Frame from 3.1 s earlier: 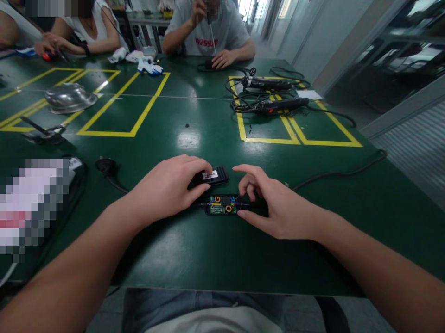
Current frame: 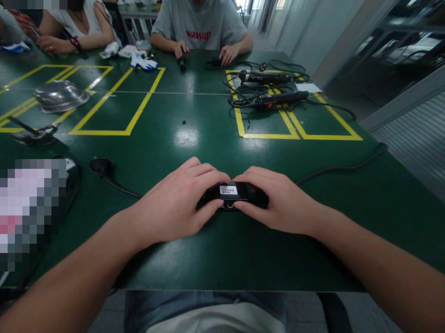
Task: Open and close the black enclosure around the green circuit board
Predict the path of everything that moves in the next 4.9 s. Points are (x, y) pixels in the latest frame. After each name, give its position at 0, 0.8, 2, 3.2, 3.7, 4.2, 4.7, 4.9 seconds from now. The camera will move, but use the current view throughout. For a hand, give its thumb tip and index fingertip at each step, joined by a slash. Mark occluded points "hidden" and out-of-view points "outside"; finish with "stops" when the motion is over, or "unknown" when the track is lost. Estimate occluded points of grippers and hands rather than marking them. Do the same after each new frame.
black enclosure cover with white label: (230, 191) (227, 181) (225, 184) (225, 198) (224, 201) (223, 193) (218, 179) (218, 179)
corded enclosure base with green circuit board: (228, 205) (226, 203) (225, 204) (225, 208) (225, 211) (224, 202) (222, 198) (222, 197)
left hand: (220, 199)/(229, 190) (212, 186)/(223, 184) (199, 204)/(199, 209) (216, 207)/(226, 196) (218, 209)/(226, 201) (219, 201)/(223, 191) (211, 183)/(214, 182) (209, 185)/(213, 185)
right hand: (234, 202)/(231, 191) (239, 187)/(230, 177) (248, 203)/(251, 207) (242, 217)/(241, 187) (230, 212)/(232, 200) (228, 206)/(226, 189) (239, 200)/(242, 197) (239, 198)/(242, 198)

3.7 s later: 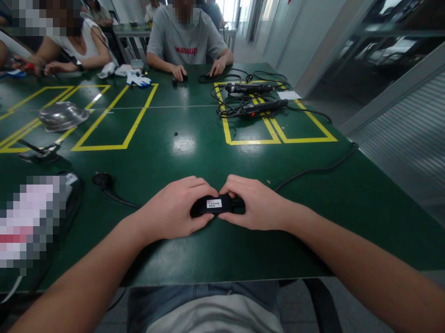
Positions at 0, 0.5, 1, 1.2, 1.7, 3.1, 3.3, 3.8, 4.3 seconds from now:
black enclosure cover with white label: (215, 204) (213, 197) (209, 184) (209, 184) (210, 182) (208, 178) (203, 179) (216, 197) (216, 197)
corded enclosure base with green circuit board: (216, 214) (214, 205) (213, 202) (213, 201) (214, 201) (213, 201) (213, 200) (217, 205) (216, 205)
left hand: (209, 212)/(217, 204) (209, 204)/(213, 195) (202, 189)/(206, 188) (200, 191)/(205, 190) (200, 197)/(203, 192) (201, 187)/(211, 180) (197, 187)/(200, 180) (208, 205)/(218, 196) (206, 208)/(216, 198)
right hand: (221, 214)/(222, 203) (219, 209)/(217, 193) (229, 202)/(232, 200) (229, 201)/(232, 200) (228, 200)/(228, 200) (232, 197)/(231, 196) (234, 193)/(233, 198) (239, 192)/(228, 189) (225, 207)/(223, 195)

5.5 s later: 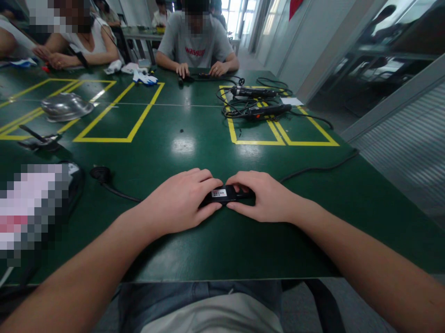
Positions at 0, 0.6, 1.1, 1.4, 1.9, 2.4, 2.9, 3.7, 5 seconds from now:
black enclosure cover with white label: (220, 194) (220, 194) (220, 194) (220, 194) (220, 194) (220, 195) (209, 171) (207, 176) (206, 176)
left hand: (217, 204)/(219, 192) (217, 204)/(219, 193) (217, 204)/(219, 192) (217, 203)/(219, 192) (218, 203)/(219, 191) (216, 205)/(220, 191) (207, 180)/(205, 172) (205, 198)/(199, 201) (205, 180)/(216, 173)
right hand: (229, 205)/(226, 193) (228, 204)/(226, 192) (229, 204)/(226, 192) (229, 204)/(226, 192) (229, 204)/(226, 192) (230, 204)/(226, 191) (235, 194)/(237, 184) (232, 196)/(234, 195) (240, 197)/(235, 184)

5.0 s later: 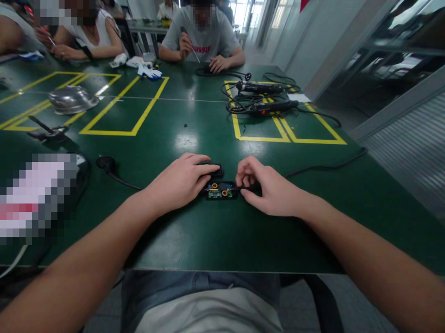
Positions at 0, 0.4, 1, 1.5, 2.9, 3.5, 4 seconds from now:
black enclosure cover with white label: (209, 171) (209, 171) (221, 189) stops
left hand: (208, 174)/(219, 169) (210, 175)/(219, 168) (216, 197)/(229, 190) (217, 196)/(226, 184) (218, 195)/(225, 184) stops
right hand: (242, 192)/(238, 180) (249, 183)/(241, 156) (231, 199)/(230, 184) stops

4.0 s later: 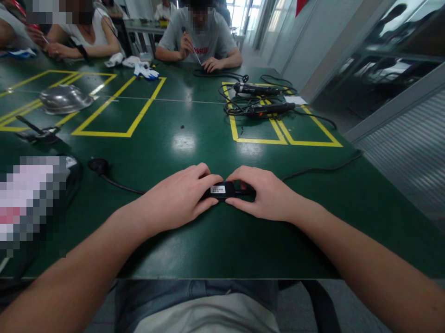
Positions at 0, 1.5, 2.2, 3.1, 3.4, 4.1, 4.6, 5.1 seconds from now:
black enclosure cover with white label: (219, 191) (219, 190) (219, 191) (219, 190) (219, 190) (219, 190) (219, 190) (211, 173)
left hand: (213, 199)/(220, 186) (213, 199)/(219, 186) (214, 199)/(220, 186) (213, 199)/(218, 187) (213, 198)/(218, 186) (213, 199)/(217, 186) (214, 198)/(220, 189) (210, 177)/(211, 168)
right hand: (227, 199)/(226, 187) (228, 199)/(226, 188) (227, 199)/(226, 188) (227, 200)/(226, 187) (227, 200)/(226, 187) (227, 200)/(226, 187) (227, 199)/(226, 188) (233, 182)/(224, 172)

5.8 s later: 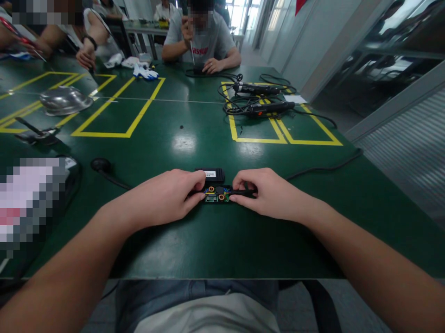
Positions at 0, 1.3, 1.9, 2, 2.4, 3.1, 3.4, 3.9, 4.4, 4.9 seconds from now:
black enclosure cover with white label: (210, 176) (210, 175) (217, 182) (220, 190) stops
left hand: (201, 195)/(195, 198) (207, 178)/(215, 174) (209, 188)/(219, 173) (211, 196)/(223, 183) (211, 199)/(221, 188) (212, 201)/(219, 189) stops
right hand: (231, 197)/(236, 195) (240, 194)/(236, 189) (240, 201)/(224, 168) (239, 203)/(223, 172) (228, 203)/(224, 190) stops

